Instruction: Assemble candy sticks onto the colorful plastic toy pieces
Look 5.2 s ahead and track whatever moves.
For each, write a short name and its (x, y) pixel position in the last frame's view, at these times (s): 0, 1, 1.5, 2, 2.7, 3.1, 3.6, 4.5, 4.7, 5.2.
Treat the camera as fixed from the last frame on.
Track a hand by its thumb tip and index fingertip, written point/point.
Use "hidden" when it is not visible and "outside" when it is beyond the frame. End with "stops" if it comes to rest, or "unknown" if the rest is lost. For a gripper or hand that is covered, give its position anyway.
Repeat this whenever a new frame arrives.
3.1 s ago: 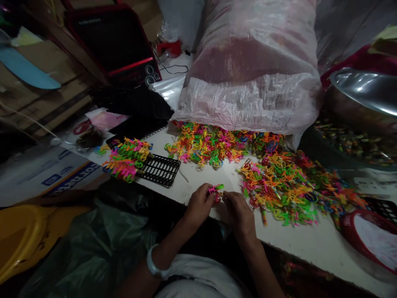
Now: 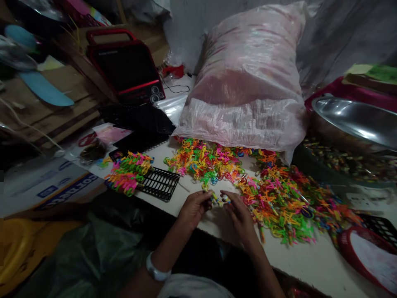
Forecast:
green plastic toy bicycle: (212, 197) hidden hidden (220, 190) (211, 203) (213, 207) (216, 208) hidden hidden hidden
wrapped candy stick: (225, 199) hidden hidden hidden (229, 212) (225, 219) (225, 217) hidden hidden hidden
left hand: (213, 193)/(214, 196) (208, 180)/(206, 171) unknown

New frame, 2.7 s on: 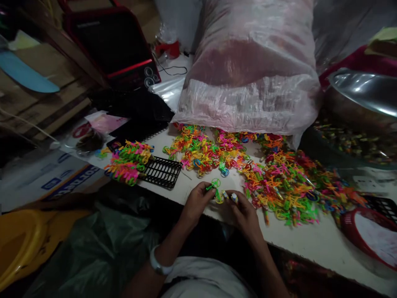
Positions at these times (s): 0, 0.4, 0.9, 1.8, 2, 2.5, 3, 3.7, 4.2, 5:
green toy bicycle with blue wheel: hidden hidden hidden hidden hidden hidden (214, 173) (210, 179) (208, 178) (212, 181)
wrapped candy stick: hidden hidden hidden hidden hidden (241, 187) (247, 192) (246, 195) (240, 195) (225, 194)
left hand: (218, 189)/(216, 188) (218, 194)/(218, 192) (212, 196)/(218, 196) (210, 173)/(205, 161) (205, 174)/(206, 164) (214, 183)/(215, 178) (216, 182)/(216, 176) (212, 180)/(211, 180) (211, 178)/(209, 179) (214, 182)/(212, 184)
right hand: (228, 199)/(225, 193) (232, 207)/(224, 196) (233, 205)/(224, 199) (282, 192)/(282, 182) (233, 183)/(232, 172) (237, 189)/(235, 182) (238, 185)/(234, 188) (236, 191)/(235, 194) (233, 194)/(231, 187) (225, 195)/(220, 188)

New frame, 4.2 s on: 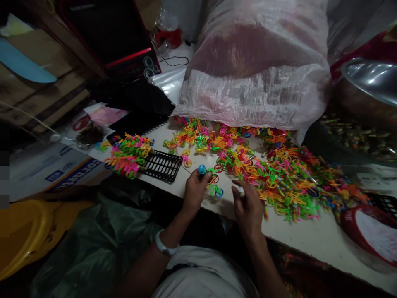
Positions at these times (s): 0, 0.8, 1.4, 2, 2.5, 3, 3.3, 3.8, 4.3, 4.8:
green toy bicycle with blue wheel: (208, 173) (212, 176) (210, 177) (222, 179) (219, 179) (223, 184) (224, 186) (211, 184) (218, 185) (219, 186)
wrapped candy stick: (240, 190) (225, 189) (228, 182) (231, 187) (232, 188) (230, 192) (230, 194) (242, 185) (224, 191) hidden
left hand: (211, 173)/(209, 174) (214, 177)/(212, 179) (213, 177)/(212, 178) (218, 181)/(216, 180) (218, 180)/(217, 180) (221, 185)/(220, 190) (223, 185)/(222, 188) (212, 193)/(211, 183) (218, 190)/(220, 189) (218, 191)/(219, 193)
right hand: (232, 189)/(231, 182) (225, 190)/(220, 183) (221, 181)/(220, 175) (225, 190)/(226, 185) (228, 192)/(227, 187) (225, 195)/(224, 195) (226, 195)/(224, 196) (242, 190)/(242, 176) (223, 194)/(219, 182) (225, 196)/(221, 189)

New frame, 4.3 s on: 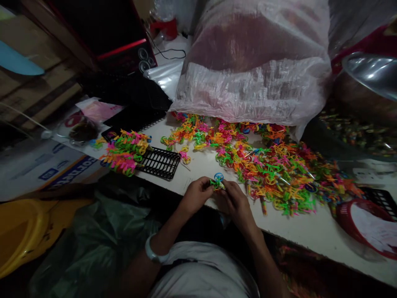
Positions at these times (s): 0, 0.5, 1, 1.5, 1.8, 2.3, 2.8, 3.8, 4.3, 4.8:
green toy bicycle with blue wheel: (218, 181) (218, 182) (221, 189) (306, 166) hidden hidden hidden hidden hidden hidden
left hand: (217, 187)/(219, 186) (217, 188)/(218, 189) (214, 191)/(216, 195) (236, 170)/(241, 154) (224, 159)/(227, 151) (217, 157)/(218, 143) (221, 166)/(219, 164) (207, 165)/(213, 156) (207, 168)/(212, 159) (206, 168)/(209, 160)
right hand: (223, 191)/(219, 179) (224, 192)/(220, 185) (225, 195)/(225, 196) (272, 176)/(285, 165) (246, 174)/(247, 163) (256, 172)/(258, 159) (241, 165)/(240, 154) (232, 151)/(229, 137) (239, 151)/(242, 152) (226, 155)/(228, 153)

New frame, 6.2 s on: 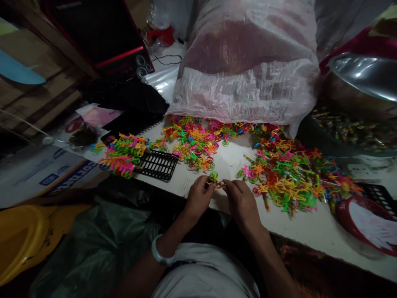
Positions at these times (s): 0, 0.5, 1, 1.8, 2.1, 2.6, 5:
orange and green toy bicycle: (214, 180) (219, 192) hidden hidden hidden hidden hidden
wrapped candy stick: (222, 185) (225, 192) hidden hidden hidden hidden hidden
left hand: (214, 184)/(214, 184) (211, 192)/(217, 195) (202, 169)/(205, 160) (199, 172)/(203, 161) (201, 173)/(205, 160) (204, 175)/(208, 162) unknown
right hand: (225, 188)/(222, 181) (226, 192)/(220, 190) (281, 173)/(291, 160) (242, 135)/(239, 128) (248, 156)/(250, 145) (272, 145)/(270, 139) outside

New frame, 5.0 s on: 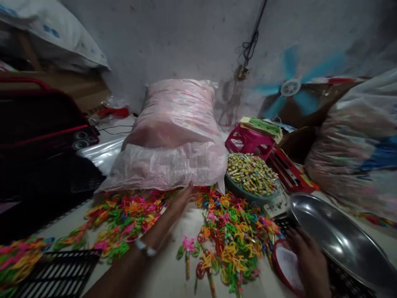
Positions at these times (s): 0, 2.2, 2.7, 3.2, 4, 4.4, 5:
large pink sack of toys: (172, 139) (167, 124) (167, 127) (171, 135) stops
right hand: (292, 235)/(294, 229) (194, 206)/(193, 199) (216, 200)/(213, 199) (235, 203)/(233, 199) (238, 206)/(237, 200) stops

